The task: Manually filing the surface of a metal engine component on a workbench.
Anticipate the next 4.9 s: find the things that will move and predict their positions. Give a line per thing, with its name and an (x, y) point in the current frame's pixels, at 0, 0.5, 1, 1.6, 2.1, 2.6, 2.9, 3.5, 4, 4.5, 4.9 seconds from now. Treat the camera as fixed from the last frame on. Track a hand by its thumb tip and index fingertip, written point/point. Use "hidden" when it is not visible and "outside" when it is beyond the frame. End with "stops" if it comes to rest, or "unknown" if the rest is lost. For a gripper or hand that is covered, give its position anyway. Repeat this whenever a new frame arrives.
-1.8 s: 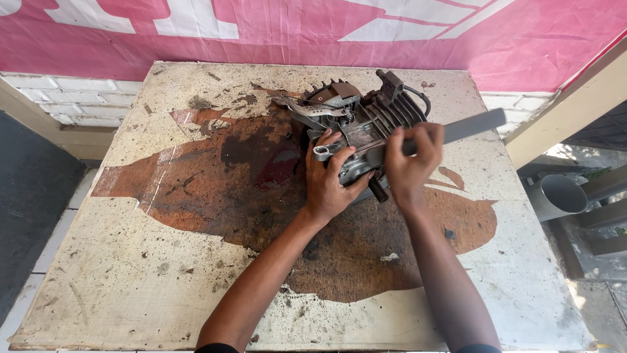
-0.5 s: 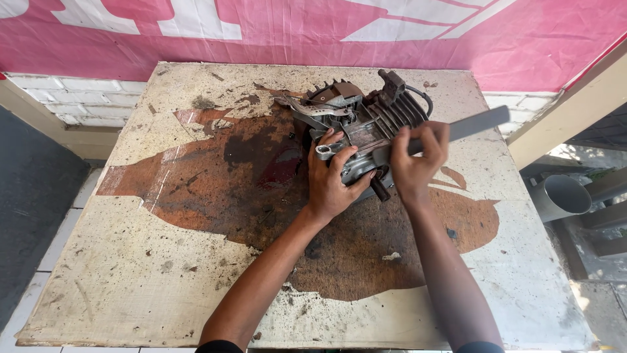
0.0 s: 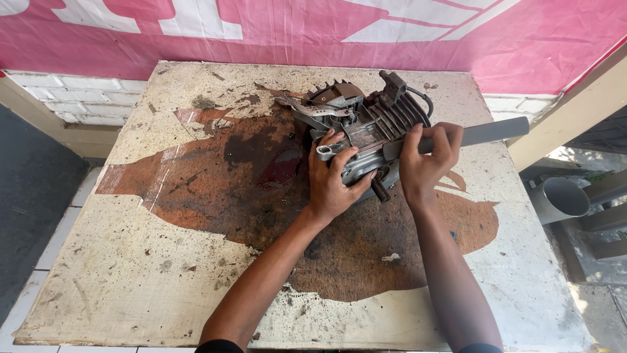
long flat gray metal file: (457, 137) (461, 140) (441, 141) (432, 138) (472, 136) (450, 141) (443, 139) (444, 142) (429, 143) (429, 142) (449, 139)
right hand: (421, 124)/(416, 138) (419, 126)/(413, 140) (400, 132)/(394, 146) (392, 132)/(389, 144) (434, 121)/(428, 135) (415, 127)/(408, 140) (409, 128)/(404, 141) (408, 129)/(401, 144) (394, 133)/(389, 147) (391, 132)/(390, 148) (408, 127)/(400, 143)

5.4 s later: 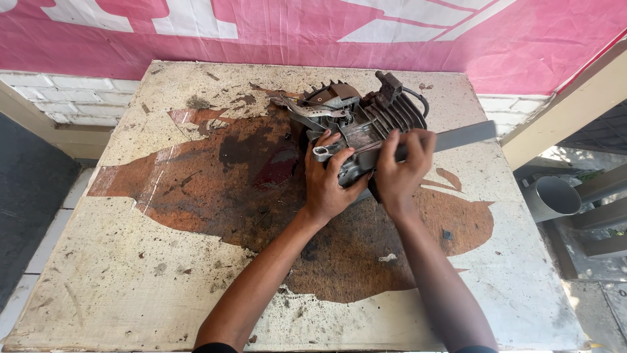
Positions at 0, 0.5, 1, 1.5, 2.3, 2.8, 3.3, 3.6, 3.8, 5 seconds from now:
long flat gray metal file: (427, 145) (427, 141) (431, 139) (442, 138) (429, 138) (439, 142) (446, 142) (435, 141) (438, 143) (440, 136)
right hand: (396, 131)/(389, 146) (394, 130)/(387, 144) (401, 130)/(395, 138) (411, 127)/(407, 135) (396, 132)/(392, 142) (410, 133)/(405, 144) (420, 128)/(414, 141) (409, 130)/(400, 142) (411, 130)/(402, 141) (416, 126)/(407, 137)

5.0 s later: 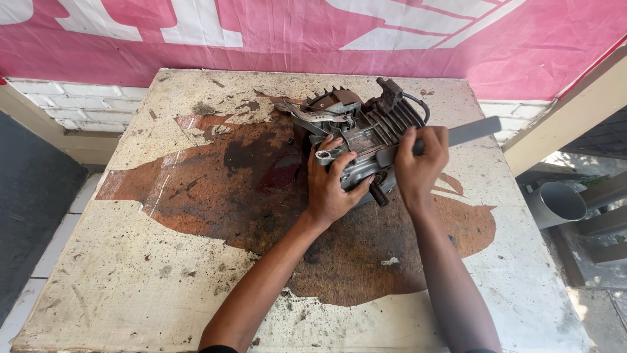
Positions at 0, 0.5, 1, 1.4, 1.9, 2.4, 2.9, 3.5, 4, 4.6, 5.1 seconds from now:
long flat gray metal file: (439, 140) (448, 141) (447, 141) (444, 142) (448, 142) (438, 146) (431, 145) (419, 146) (423, 144) (441, 140) (444, 141)
right hand: (415, 130)/(407, 141) (421, 128)/(415, 142) (418, 128)/(412, 142) (413, 130)/(405, 142) (424, 127)/(415, 143) (412, 135)/(403, 147) (405, 135)/(395, 147) (391, 138)/(387, 153) (399, 135)/(390, 149) (417, 129)/(409, 144) (419, 129)/(411, 143)

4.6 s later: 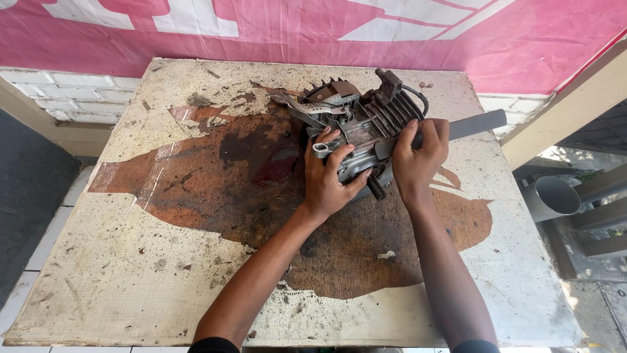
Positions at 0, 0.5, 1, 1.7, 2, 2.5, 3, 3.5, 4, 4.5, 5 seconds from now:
long flat gray metal file: (441, 133) (444, 134) (439, 135) (420, 139) (431, 137) (426, 138) (424, 138) stops
right hand: (416, 122)/(408, 138) (419, 122)/(410, 136) (415, 123)/(404, 136) (392, 130)/(386, 145) (406, 126)/(396, 141) (402, 127)/(392, 142) (401, 128)/(391, 142) (399, 129)/(389, 146) stops

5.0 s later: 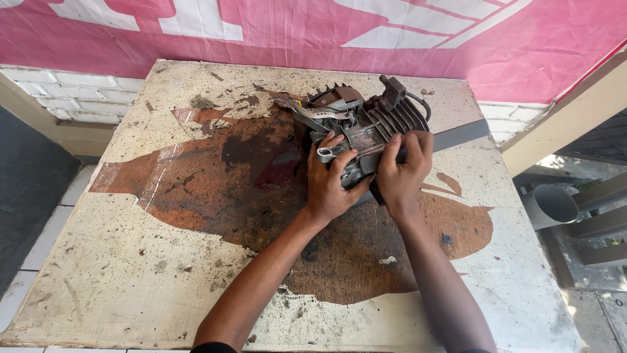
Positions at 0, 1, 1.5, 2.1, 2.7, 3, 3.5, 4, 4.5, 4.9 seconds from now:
long flat gray metal file: (424, 145) (422, 143) (423, 145) (435, 141) (444, 141) (433, 140) (432, 140) (431, 140) (442, 140) (430, 141)
right hand: (401, 135)/(392, 151) (396, 134)/(391, 153) (396, 135)/(390, 150) (412, 130)/(401, 142) (418, 131)/(408, 145) (405, 133)/(397, 147) (403, 133)/(395, 146) (404, 131)/(397, 145) (416, 128)/(407, 142) (402, 132)/(394, 147)

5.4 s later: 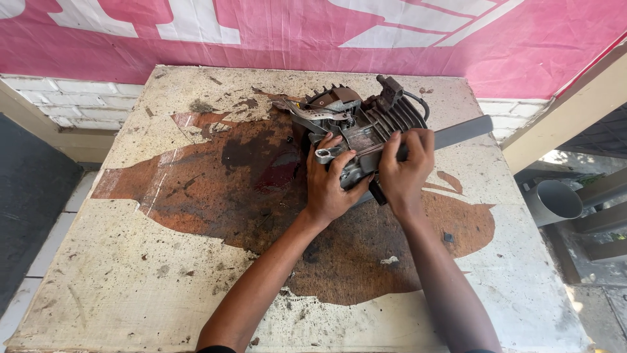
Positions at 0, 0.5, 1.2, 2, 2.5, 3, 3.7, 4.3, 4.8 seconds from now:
long flat gray metal file: (427, 142) (429, 143) (444, 141) (424, 142) (426, 139) (425, 142) (450, 133) (428, 141) (429, 141)
right hand: (402, 133)/(393, 148) (403, 132)/(395, 146) (420, 128)/(411, 144) (393, 135)/(387, 146) (390, 134)/(388, 145) (390, 139)/(389, 146) (409, 136)/(407, 142) (390, 140)/(390, 151) (391, 141)/(391, 150)

